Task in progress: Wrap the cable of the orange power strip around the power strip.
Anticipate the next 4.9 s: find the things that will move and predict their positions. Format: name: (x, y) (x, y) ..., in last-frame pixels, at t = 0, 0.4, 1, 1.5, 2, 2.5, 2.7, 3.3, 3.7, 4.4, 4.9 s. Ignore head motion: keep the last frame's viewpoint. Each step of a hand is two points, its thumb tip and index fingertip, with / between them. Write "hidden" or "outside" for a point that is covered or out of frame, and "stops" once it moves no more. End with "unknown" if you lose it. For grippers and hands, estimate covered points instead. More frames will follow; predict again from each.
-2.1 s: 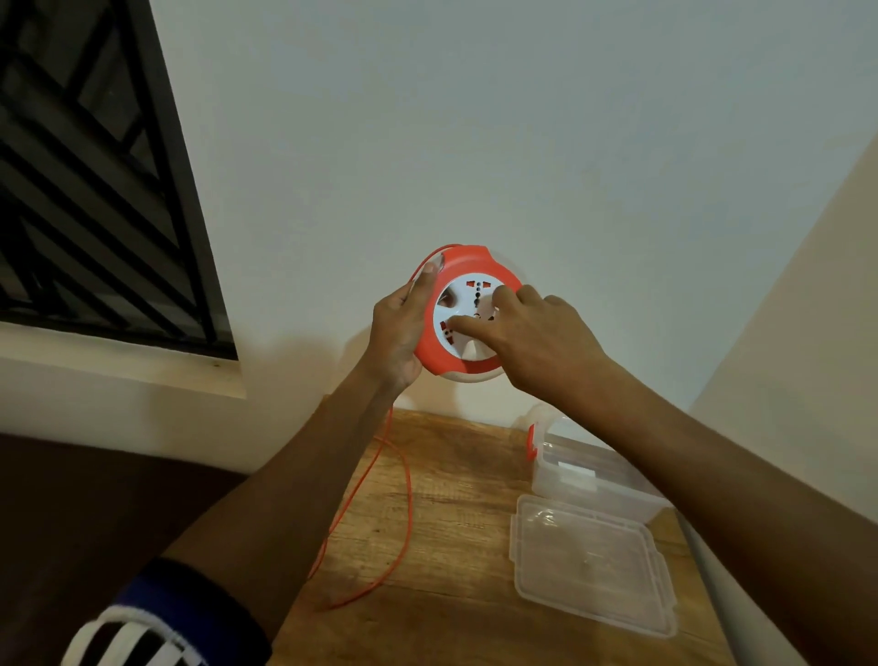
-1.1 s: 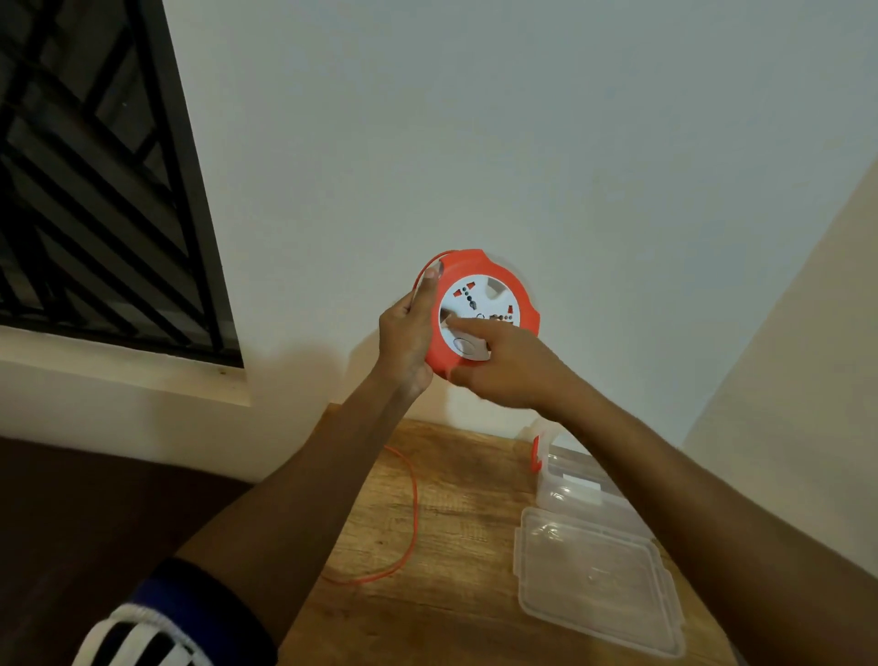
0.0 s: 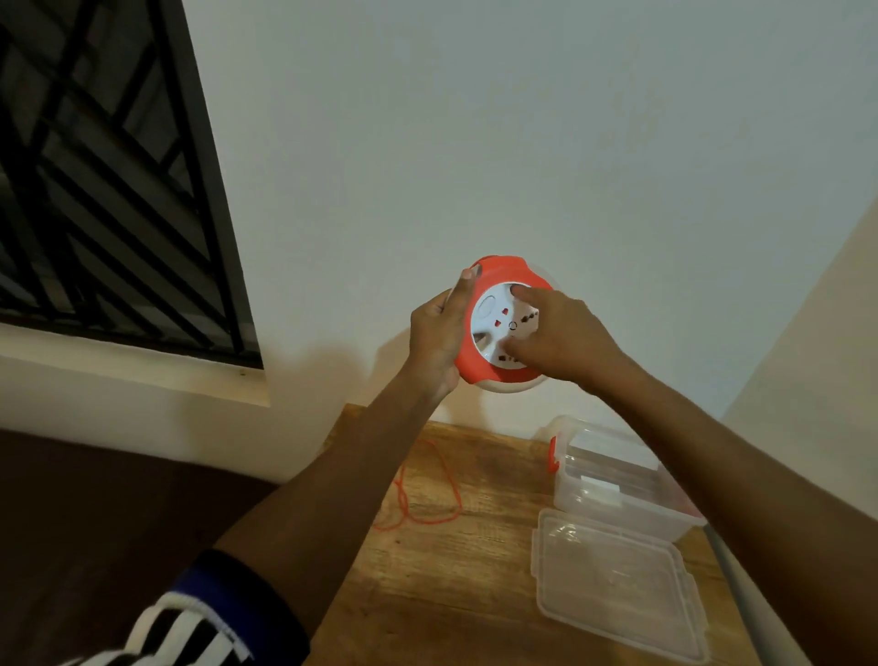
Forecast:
orange round power strip reel: (508, 324) (516, 309) (511, 315) (516, 326) (520, 310) (511, 308) (510, 319) (514, 333) (516, 342) (515, 330) (525, 334)
left hand: (472, 273)/(483, 289) (470, 266)/(481, 283) (477, 265)/(486, 278) (486, 274)/(494, 288) (489, 264)/(495, 273) (473, 265)/(485, 282) (471, 275)/(484, 287) (489, 283)/(495, 289) (486, 289)/(493, 302) (478, 283)/(487, 296) (494, 283)/(503, 291)
right hand: (505, 341)/(510, 288) (498, 332)/(523, 304) (538, 356)/(492, 331) (529, 358)/(493, 310) (505, 295)/(532, 281) (525, 336)/(503, 302) (546, 351)/(501, 313) (524, 363)/(520, 311) (508, 356)/(525, 319) (520, 341)/(522, 312) (505, 327)/(543, 286)

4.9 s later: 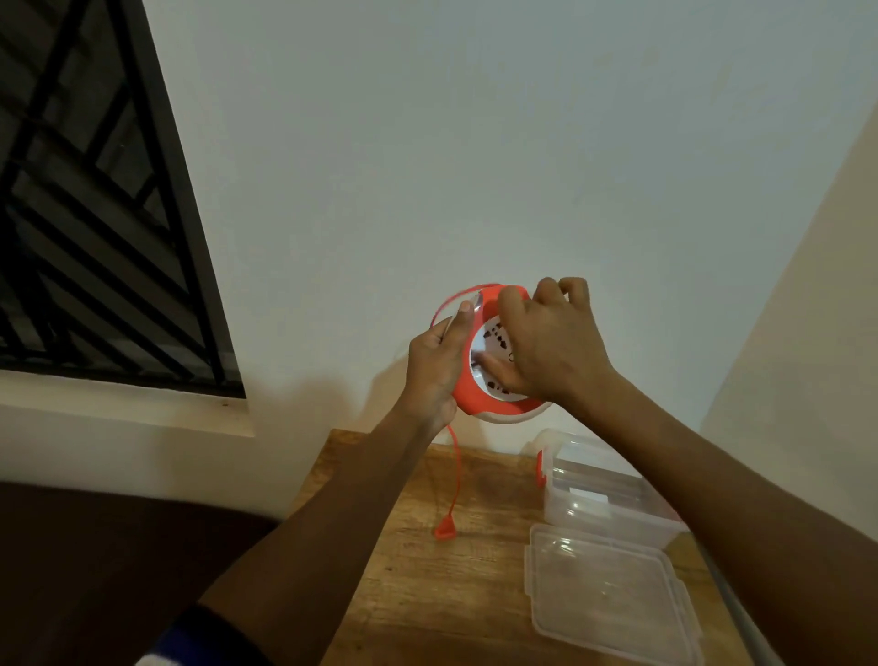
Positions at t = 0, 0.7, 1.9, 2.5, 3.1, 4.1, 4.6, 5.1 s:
orange round power strip reel: (501, 354) (492, 357) (491, 342) (487, 345) (489, 351) (495, 348) (488, 361) (484, 337)
left hand: (468, 306)/(477, 313) (455, 313)/(465, 323) (447, 297)/(462, 306) (440, 303)/(455, 315) (449, 306)/(458, 316) (453, 301)/(463, 311) (442, 317)/(454, 328) (435, 301)/(449, 306)
right hand: (480, 349)/(515, 307) (518, 399)/(493, 358) (484, 338)/(502, 309) (511, 395)/(474, 364) (518, 388)/(468, 358) (495, 380)/(485, 326) (474, 373)/(480, 324) (470, 345)/(501, 316)

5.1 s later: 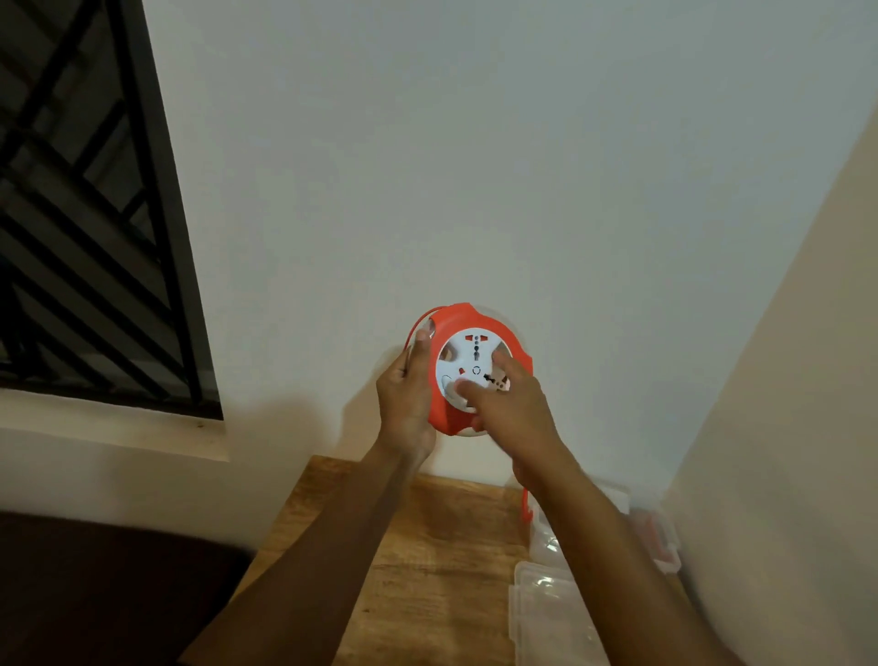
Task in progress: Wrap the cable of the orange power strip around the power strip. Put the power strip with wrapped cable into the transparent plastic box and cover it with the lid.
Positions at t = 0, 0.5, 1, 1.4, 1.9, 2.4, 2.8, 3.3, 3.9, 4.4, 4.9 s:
orange round power strip reel: (475, 369) (479, 386) (486, 394) (470, 393) (470, 397) (467, 393) (452, 405) (378, 506) (334, 562) (335, 558) (328, 556)
left hand: (427, 332)/(441, 336) (441, 343)/(450, 346) (449, 355)/(461, 357) (431, 356)/(440, 355) (439, 357)/(445, 359) (426, 356)/(438, 360) (403, 368)/(422, 378) (340, 468)/(351, 480) (286, 574)/(291, 552) (318, 557)/(319, 538) (525, 494)/(517, 479)
right hand: (462, 378)/(493, 348) (463, 415)/(467, 356) (475, 372)/(481, 373) (468, 433)/(453, 397) (454, 394)/(485, 370) (471, 371)/(491, 371) (491, 408)/(513, 396) (410, 526)/(420, 513) (357, 579)/(368, 567) (385, 584)/(395, 572) (609, 610)/(621, 598)

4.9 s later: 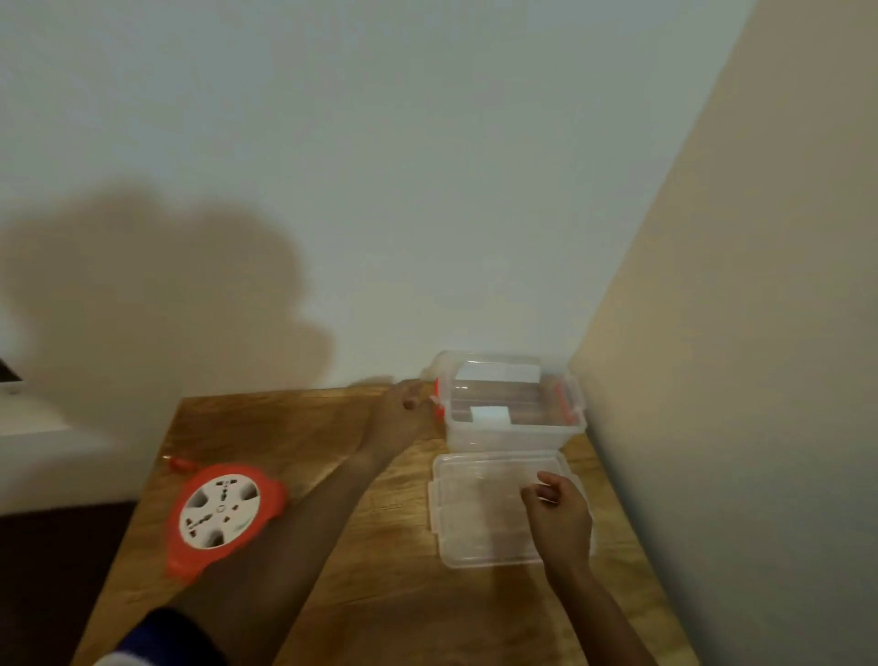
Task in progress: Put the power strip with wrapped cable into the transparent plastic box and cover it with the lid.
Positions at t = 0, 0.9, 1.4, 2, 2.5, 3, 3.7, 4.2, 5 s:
orange round power strip reel: (221, 512) (221, 512) (221, 512) (221, 512) (221, 512) (221, 512) (227, 510) (189, 492) (379, 418)
transparent plastic box with red latches: (508, 402) (473, 407) (392, 445) (374, 458) stops
transparent plastic lid: (508, 508) (489, 513) (397, 583) (384, 594) (393, 594) stops
left hand: (433, 398)/(425, 382) (421, 418)/(407, 409) (322, 478)/(313, 470) (305, 494)/(295, 489) (306, 489)/(299, 491) (218, 507)/(219, 499) (193, 528)/(181, 496) (151, 497)/(106, 447) (353, 445)/(316, 366)
right hand: (525, 490)/(536, 475) (568, 520)/(558, 510) (490, 564)/(479, 549) (470, 579)/(462, 565) (479, 574)/(477, 576) (403, 611)/(402, 607) (232, 532)/(257, 503) (180, 529)/(250, 480) (385, 437)/(422, 385)

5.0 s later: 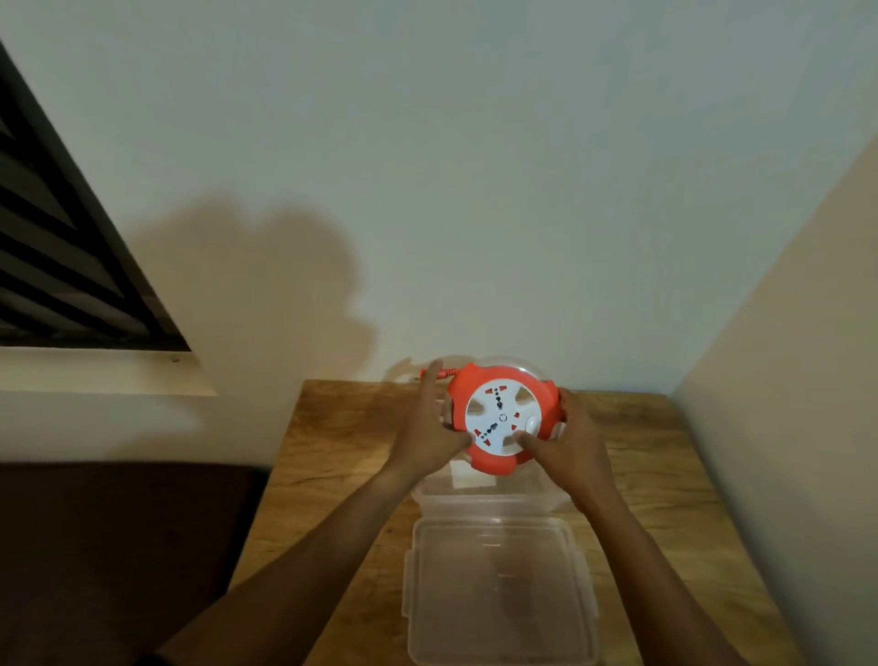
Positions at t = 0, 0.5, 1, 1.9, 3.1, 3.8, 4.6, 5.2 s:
orange round power strip reel: (503, 417) (516, 451) (510, 452) (520, 456) stops
transparent plastic lid: (499, 593) (499, 593) (499, 593) (499, 593) (547, 467) (511, 415) (502, 449) (500, 451)
left hand: (475, 440)/(444, 361) (494, 472)/(458, 424) (488, 475)/(463, 440) (408, 528)/(407, 531) (426, 446)/(449, 441) (419, 401)/(417, 392) (422, 457)/(421, 428) (425, 464)/(414, 437)
right hand: (510, 436)/(546, 390) (523, 459)/(551, 410) (515, 461)/(537, 414) (583, 545)/(598, 525) (666, 418)/(636, 436) (594, 415)/(607, 391) (575, 447)/(571, 426) (575, 456)/(571, 432)

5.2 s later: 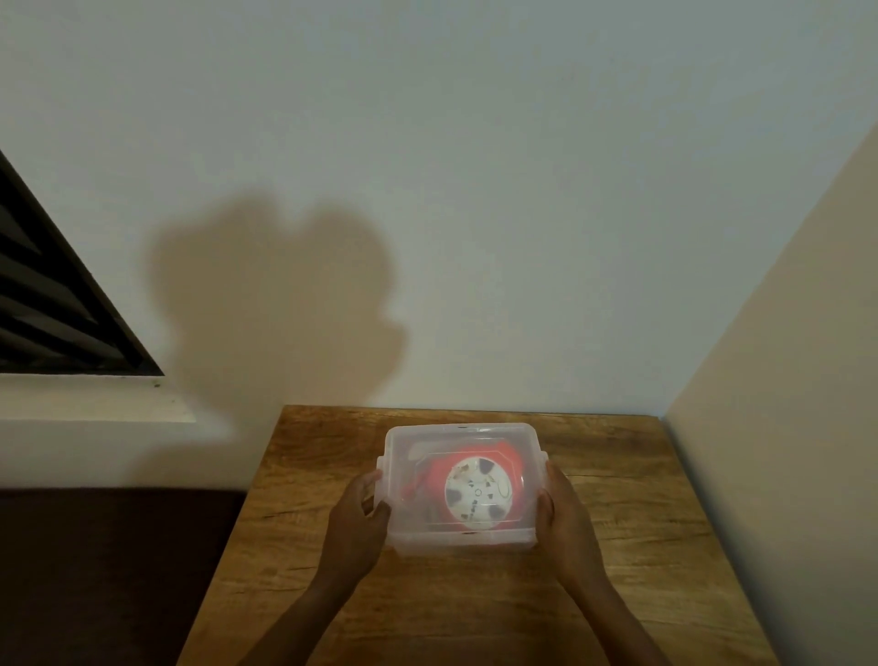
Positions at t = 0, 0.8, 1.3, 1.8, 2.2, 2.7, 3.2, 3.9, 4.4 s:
left hand: (388, 496)/(379, 468) (456, 463)/(435, 421) (420, 449)/(400, 422) (404, 449)/(401, 438) (380, 463)/(415, 480) (384, 476)/(396, 480) (389, 490)/(396, 478) (388, 486)/(396, 478) (396, 491)/(394, 471)
right hand: (535, 487)/(533, 461) (466, 469)/(482, 430) (488, 458)/(510, 426) (539, 450)/(533, 454) (550, 484)/(532, 498) (558, 491)/(559, 480) (546, 483)/(551, 465) (545, 482)/(545, 472) (546, 484)/(546, 471)

